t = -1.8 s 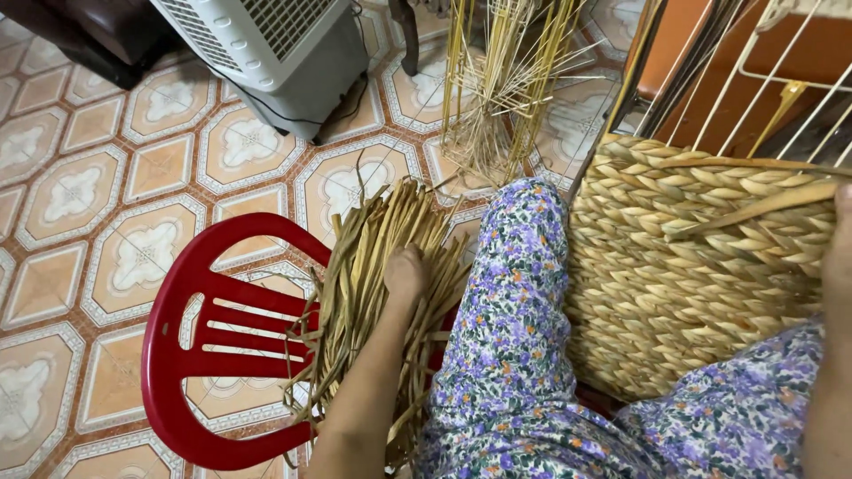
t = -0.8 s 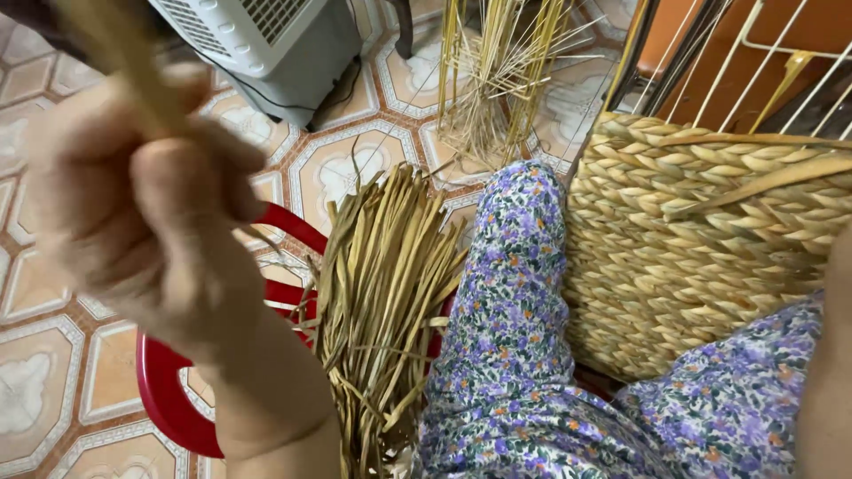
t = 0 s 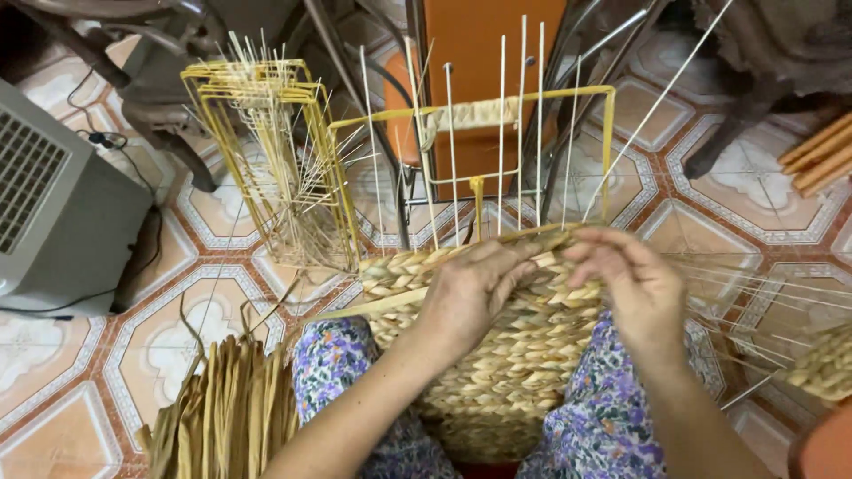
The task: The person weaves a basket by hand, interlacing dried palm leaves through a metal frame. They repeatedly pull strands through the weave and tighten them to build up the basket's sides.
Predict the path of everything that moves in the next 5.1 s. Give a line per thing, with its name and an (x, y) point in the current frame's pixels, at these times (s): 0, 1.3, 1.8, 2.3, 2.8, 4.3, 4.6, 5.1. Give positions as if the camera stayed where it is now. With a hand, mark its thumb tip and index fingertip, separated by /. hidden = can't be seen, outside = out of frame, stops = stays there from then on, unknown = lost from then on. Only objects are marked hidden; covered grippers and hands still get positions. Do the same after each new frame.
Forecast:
woven basket on yellow metal frame: (486, 319) (484, 304) (488, 302) (479, 297) (486, 305) stops
dried palm leaf strand: (379, 303) (394, 296) (336, 333) (427, 324) (522, 175) (322, 183) (448, 98) (368, 241)
left hand: (533, 277)/(538, 251) (536, 275)/(529, 237) (535, 224)/(514, 212) (590, 302)/(563, 291) (558, 235)/(559, 228) (516, 227)/(503, 208) (520, 211)/(515, 213) (463, 238)/(464, 216)
right hand: (586, 260)/(570, 245) (560, 203)/(566, 200) (537, 220)/(535, 211) (547, 210)/(538, 204) (548, 211)/(537, 209) (518, 230)/(517, 224) (538, 221)/(533, 213) (520, 237)/(511, 228)

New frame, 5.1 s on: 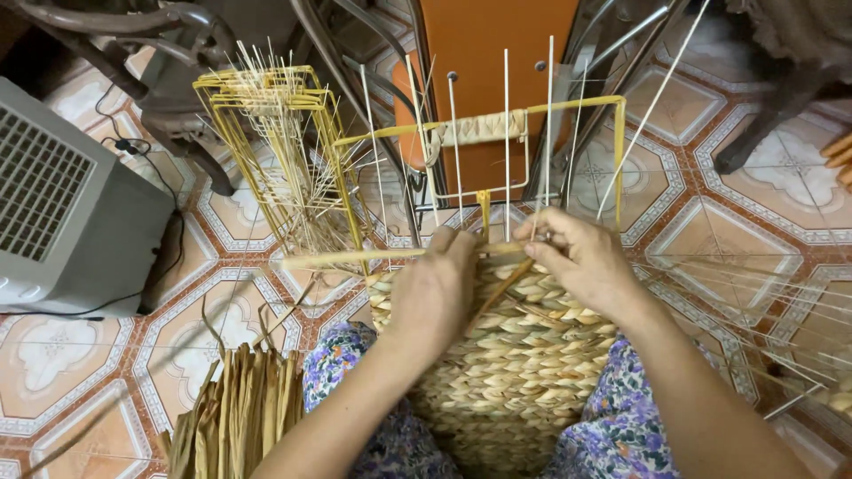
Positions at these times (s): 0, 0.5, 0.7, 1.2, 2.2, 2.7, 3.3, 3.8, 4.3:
dried palm leaf strand: (373, 255) (353, 289) (322, 354) (364, 348) (433, 337) (433, 334) (432, 331) (350, 309) (479, 293)
dried palm leaf strand: hidden hidden hidden hidden hidden (222, 392) (186, 325) (511, 259) (328, 299)
left hand: (470, 255)/(470, 231) (477, 271)/(482, 245) (495, 269)/(496, 245) (515, 255)/(514, 253) (269, 323)/(271, 308) (256, 391)/(245, 396) (181, 337)/(197, 325) (500, 269)/(499, 256) (498, 259)/(493, 248)
right hand: (532, 250)/(522, 240) (547, 235)/(539, 227) (517, 267)/(518, 259) (533, 235)/(526, 232) (524, 241)/(521, 236) unknown

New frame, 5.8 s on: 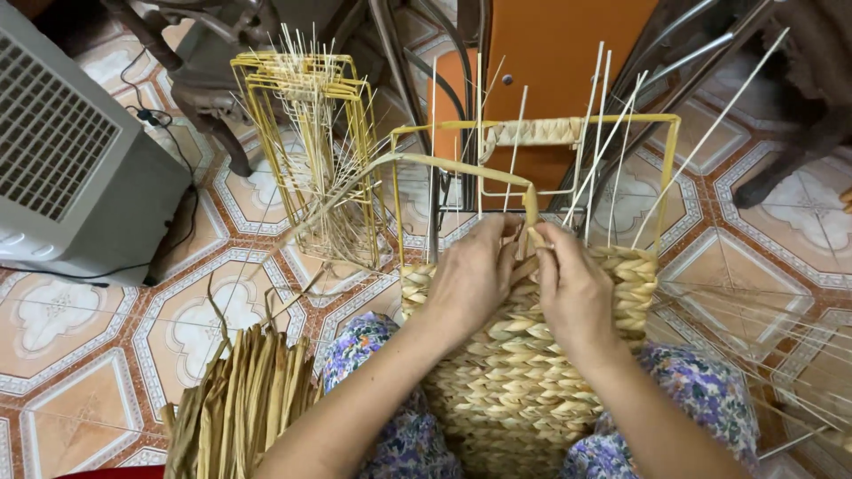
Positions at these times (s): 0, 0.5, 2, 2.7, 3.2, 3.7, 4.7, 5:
dried palm leaf strand: (522, 270) hidden (453, 327) (453, 327) (329, 319) (350, 299) (343, 258) (377, 268)
dried palm leaf strand: (433, 162) (496, 155) (438, 259) (422, 272) (380, 276) (361, 265) (478, 275) (478, 274)
left hand: (512, 247)/(508, 231) (521, 235)/(517, 227) (351, 242)/(376, 256) (321, 273)/(354, 302) (477, 279)/(485, 257) (498, 270)/(480, 262) (468, 260)/(459, 231) (464, 275)/(451, 258)
right hand: (540, 252)/(545, 230) (546, 270)/(538, 257) (695, 235)/(702, 221) (662, 232)/(663, 218) (614, 241)/(603, 223) (507, 252)/(503, 246) (503, 255)/(497, 255) (502, 246)/(502, 241)

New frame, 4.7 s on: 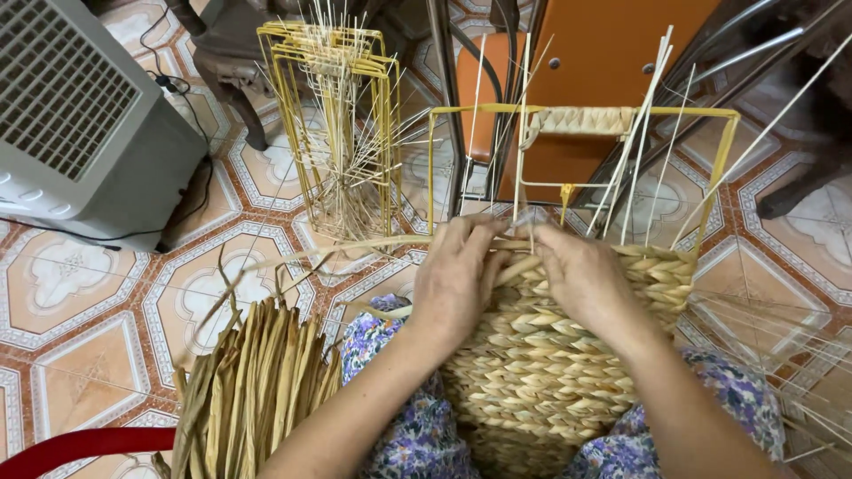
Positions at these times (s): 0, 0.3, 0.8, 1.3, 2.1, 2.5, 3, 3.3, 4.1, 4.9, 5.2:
dried palm leaf strand: (373, 242) (406, 255) (479, 248) (419, 160) (309, 342) (301, 314) (376, 149) (579, 85) hidden (458, 272) (455, 271)
dried palm leaf strand: (513, 270) (512, 269) (433, 281) (348, 295) (484, 257) (468, 252) (393, 291) (342, 318) (467, 248) (352, 239) (445, 240)
left hand: (508, 254)/(501, 222) (499, 269)/(488, 250) (480, 264)/(462, 242) (522, 224)/(517, 230) (464, 272)/(454, 255) (429, 263)/(429, 251) (484, 241)/(481, 227) (500, 247)/(497, 244) (435, 271)/(450, 246) (438, 202)/(465, 221) (435, 251)/(429, 209)
right hand: (536, 251)/(529, 251) (536, 241)/(537, 237) (513, 253)/(510, 241) (532, 235)/(526, 230) (523, 227)/(524, 209) (549, 227)/(543, 225) (509, 237)/(507, 223) (508, 239)/(498, 230) (484, 253)/(482, 235) (486, 233)/(478, 226) (478, 245)/(470, 234)

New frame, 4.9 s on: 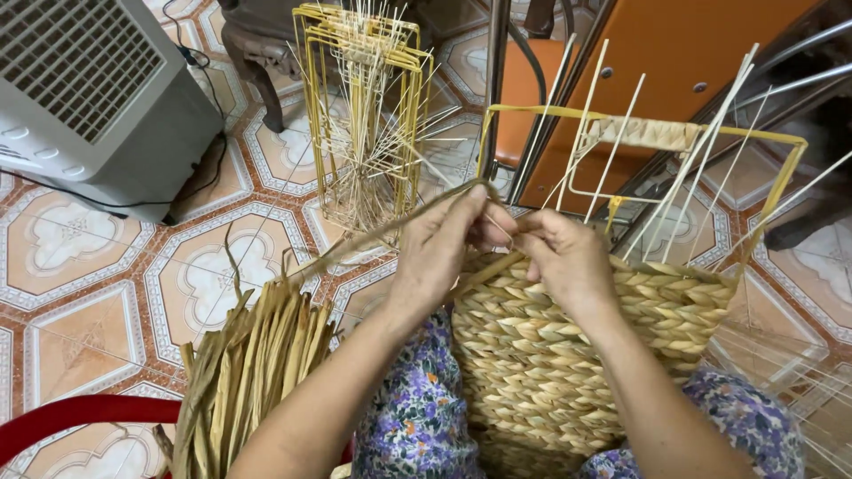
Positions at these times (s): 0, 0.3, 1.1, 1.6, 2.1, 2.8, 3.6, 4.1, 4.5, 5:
woven basket on yellow metal frame: (583, 322) (578, 321) (574, 312) (585, 317) (583, 320) (579, 314) (589, 317) (574, 315) (554, 319) (560, 317)
dried palm leaf strand: (486, 273) (489, 272) (478, 240) (534, 106) (467, 275) (472, 243) (457, 268) (433, 281) stops
dried palm leaf strand: (386, 229) (483, 239) hidden hidden (370, 201) (433, 168) (489, 139) (447, 224) (410, 206) (410, 206)
left hand: (484, 200)/(506, 222) (480, 250)/(477, 205) (459, 247)/(456, 231) (504, 212)/(509, 215) (464, 235)/(444, 204) (449, 257)/(461, 241) (473, 191)/(495, 185) (389, 203)/(389, 194) (294, 274)/(292, 266) (283, 329)/(279, 326)
right hand: (521, 237)/(512, 228) (510, 247)/(504, 236) (497, 249)/(496, 227) (519, 229)/(518, 218) (502, 239)/(491, 221) (502, 232)/(496, 222) (488, 221)/(489, 219) (556, 262)/(547, 248) (616, 298)/(598, 286) (614, 309)/(602, 298)

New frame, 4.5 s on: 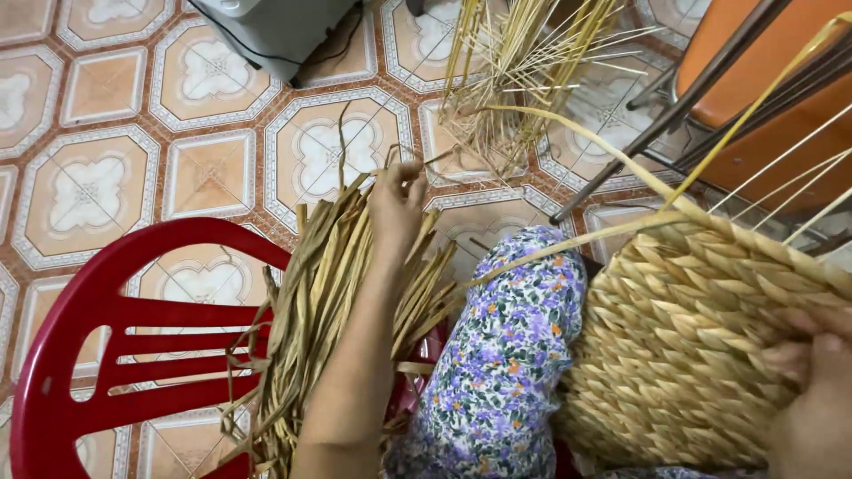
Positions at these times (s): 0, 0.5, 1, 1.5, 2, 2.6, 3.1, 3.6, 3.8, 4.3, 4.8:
woven basket on yellow metal frame: (712, 333) (717, 332) (755, 346) (755, 346) (755, 346) (767, 347) (761, 342) stops
dried palm leaf strand: (566, 243) (566, 243) (566, 243) (566, 243) (566, 243) (583, 238) (610, 220) (552, 259) (552, 259) (545, 257) (542, 145)
dried palm leaf strand: (599, 142) (599, 142) (599, 142) (599, 142) (599, 142) (538, 118) (512, 138) (639, 190) (490, 153) (514, 115) outside
wide dried palm leaf strand: hidden (374, 220) (466, 249) (574, 334) (587, 267) (423, 228) (430, 215) (441, 161) (427, 157) (425, 112) outside
left hand: (424, 177)/(421, 167) (387, 227)/(384, 223) (442, 285)/(454, 262) (495, 388)/(506, 362) (397, 311)/(400, 236) (656, 186)/(654, 177) (652, 191)/(641, 181) (635, 216)/(646, 182) (609, 204)/(619, 171) (651, 343)/(613, 298) (639, 197)/(636, 197)
right hand: (833, 346)/(805, 320) (813, 355)/(798, 335) (707, 333)/(701, 297) (716, 299)/(713, 289) outside (688, 220)/(701, 200) (685, 204)/(696, 194) (692, 210)/(699, 192) (715, 199)/(717, 177) (636, 201)/(643, 191) (645, 169)/(670, 165)

